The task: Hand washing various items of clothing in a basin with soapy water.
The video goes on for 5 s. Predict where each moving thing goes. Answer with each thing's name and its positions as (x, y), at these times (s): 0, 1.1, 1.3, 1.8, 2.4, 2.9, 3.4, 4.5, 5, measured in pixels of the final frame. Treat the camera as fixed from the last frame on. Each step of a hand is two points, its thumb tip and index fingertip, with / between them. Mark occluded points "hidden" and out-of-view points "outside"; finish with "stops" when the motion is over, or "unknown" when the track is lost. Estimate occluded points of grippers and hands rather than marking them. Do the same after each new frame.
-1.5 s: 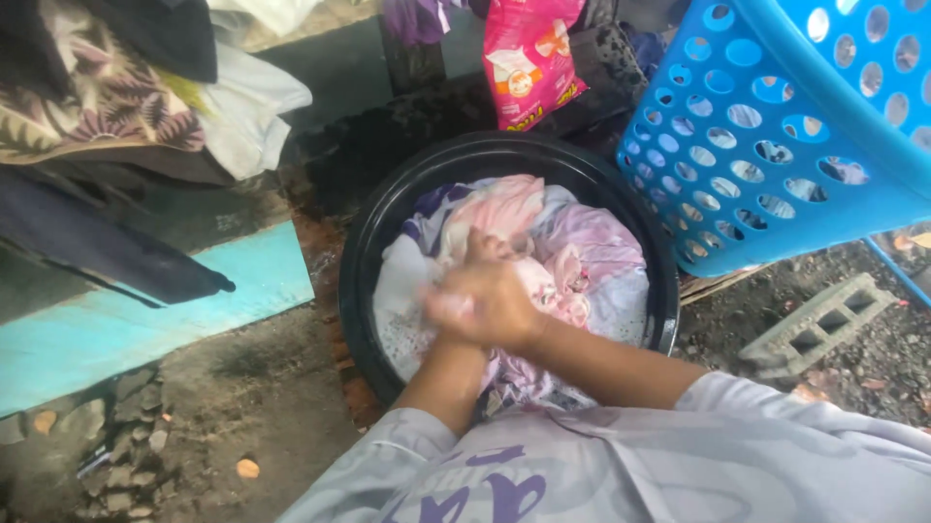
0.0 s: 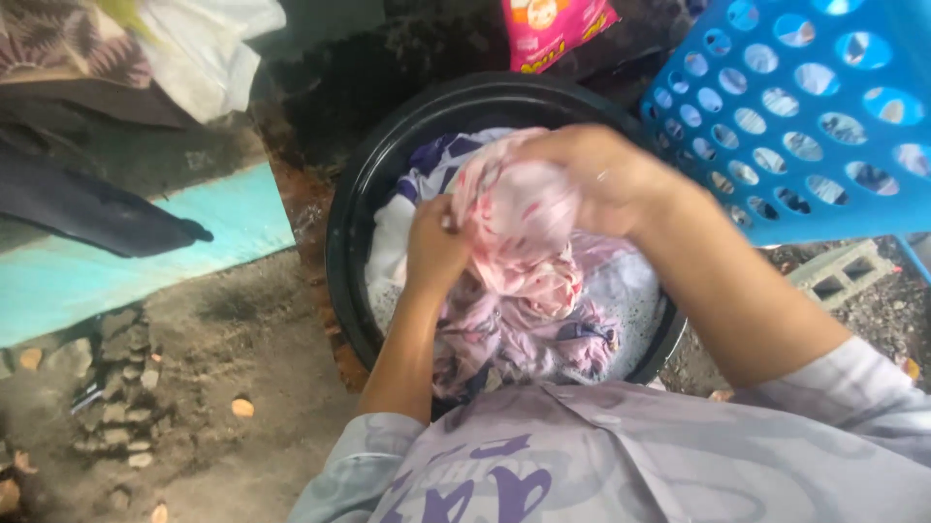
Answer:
pale pink garment with red paw prints: (516, 232) (480, 183) (469, 174) (470, 231) (473, 268) (474, 278) (472, 273) (496, 250) (474, 228)
left hand: (473, 225)/(458, 208) (349, 106)/(356, 88) (282, 95)/(304, 88) (263, 139)/(233, 131) (450, 274)/(429, 257) (428, 267)/(441, 248) (437, 279)/(446, 183) (477, 253)/(452, 245) (439, 217)/(469, 215)
right hand: (531, 155)/(508, 168) (561, 133)/(555, 106) (614, 106)/(596, 84) (688, 119)/(691, 118) (501, 282)/(507, 245) (452, 248)/(440, 253) (461, 258)/(469, 249) (528, 258)/(530, 238) (420, 291)/(432, 268)

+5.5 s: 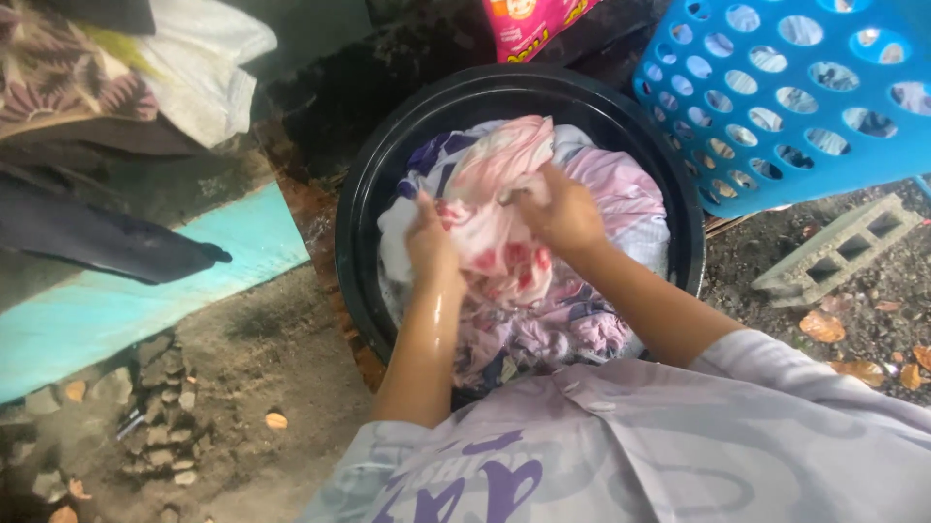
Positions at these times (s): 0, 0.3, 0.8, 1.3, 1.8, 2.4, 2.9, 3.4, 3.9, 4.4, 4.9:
pale pink garment with red paw prints: (495, 244) (482, 249) (495, 243) (522, 265) (500, 246) (515, 266) (505, 267) (502, 248) (495, 250) (489, 184) (589, 137)
left hand: (435, 200)/(462, 210) (486, 270)/(458, 248) (473, 207)/(474, 209) (473, 188)/(493, 199) (496, 250)/(462, 234) (478, 234)/(483, 246) (444, 210)/(468, 229) (436, 245)/(390, 230) (510, 267)/(460, 238) (525, 208)/(496, 165) (508, 205)/(469, 164)
right hand: (518, 200)/(532, 176) (508, 254)/(516, 230) (463, 246)/(462, 255) (481, 183)/(482, 195) (524, 242)/(533, 227) (403, 306)/(427, 298) (478, 214)/(480, 209) (560, 198)/(570, 189) (534, 265)/(529, 258) (443, 144)/(436, 110) outside

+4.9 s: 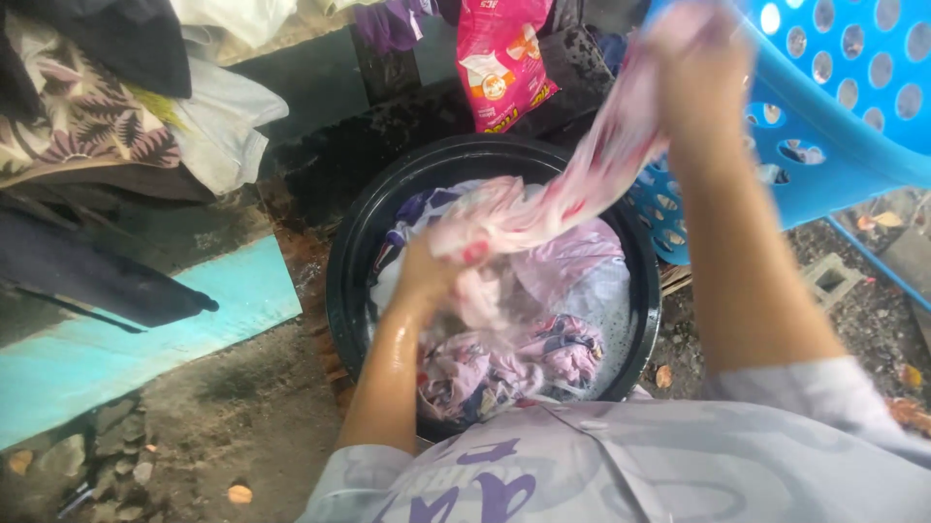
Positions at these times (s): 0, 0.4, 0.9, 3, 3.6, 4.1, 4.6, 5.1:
pale pink garment with red paw prints: (560, 196) (483, 239) (477, 242) hidden hidden hidden hidden hidden
lilac-pink garment with navy cartoon print: (509, 360) (509, 360) (509, 360) (529, 358) (514, 361) (523, 290) (530, 253) (506, 289)
left hand: (494, 253)/(458, 219) (425, 215)/(469, 181) (407, 216)/(466, 197) (475, 329)/(456, 320) (465, 329)/(460, 323) (404, 254)/(418, 265) (438, 231)/(427, 233) (471, 300)/(444, 275)
right hand: (654, 47)/(659, 50) (500, 219)/(459, 231) (492, 211)/(460, 209) unknown

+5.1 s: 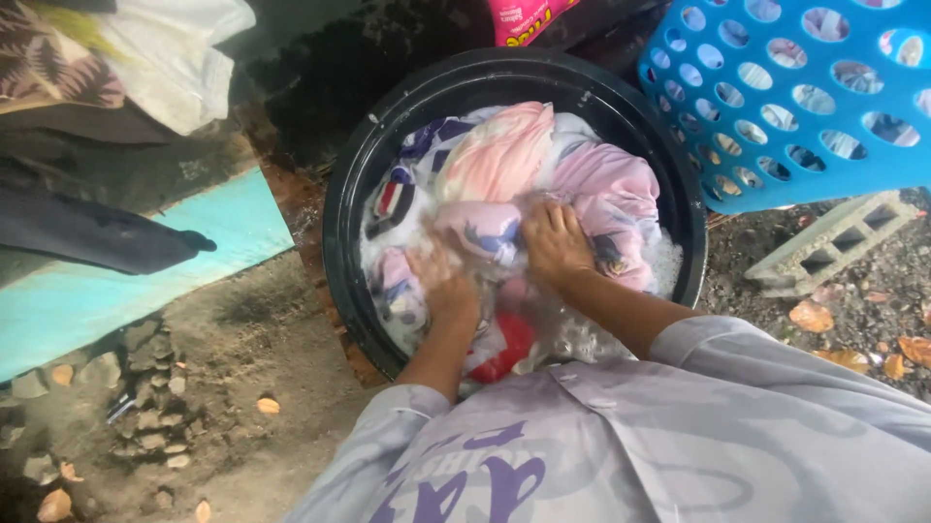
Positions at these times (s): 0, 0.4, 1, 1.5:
lilac-pink garment with navy cartoon print: (509, 244) (526, 247) (523, 253) (517, 269)
left hand: (470, 259)/(439, 231) (430, 271)/(408, 245) (489, 151)/(506, 136) (446, 140)/(469, 174)
right hand: (531, 241)/(530, 222) (556, 222)/(562, 194) (407, 242)/(425, 237) (480, 192)/(483, 179)

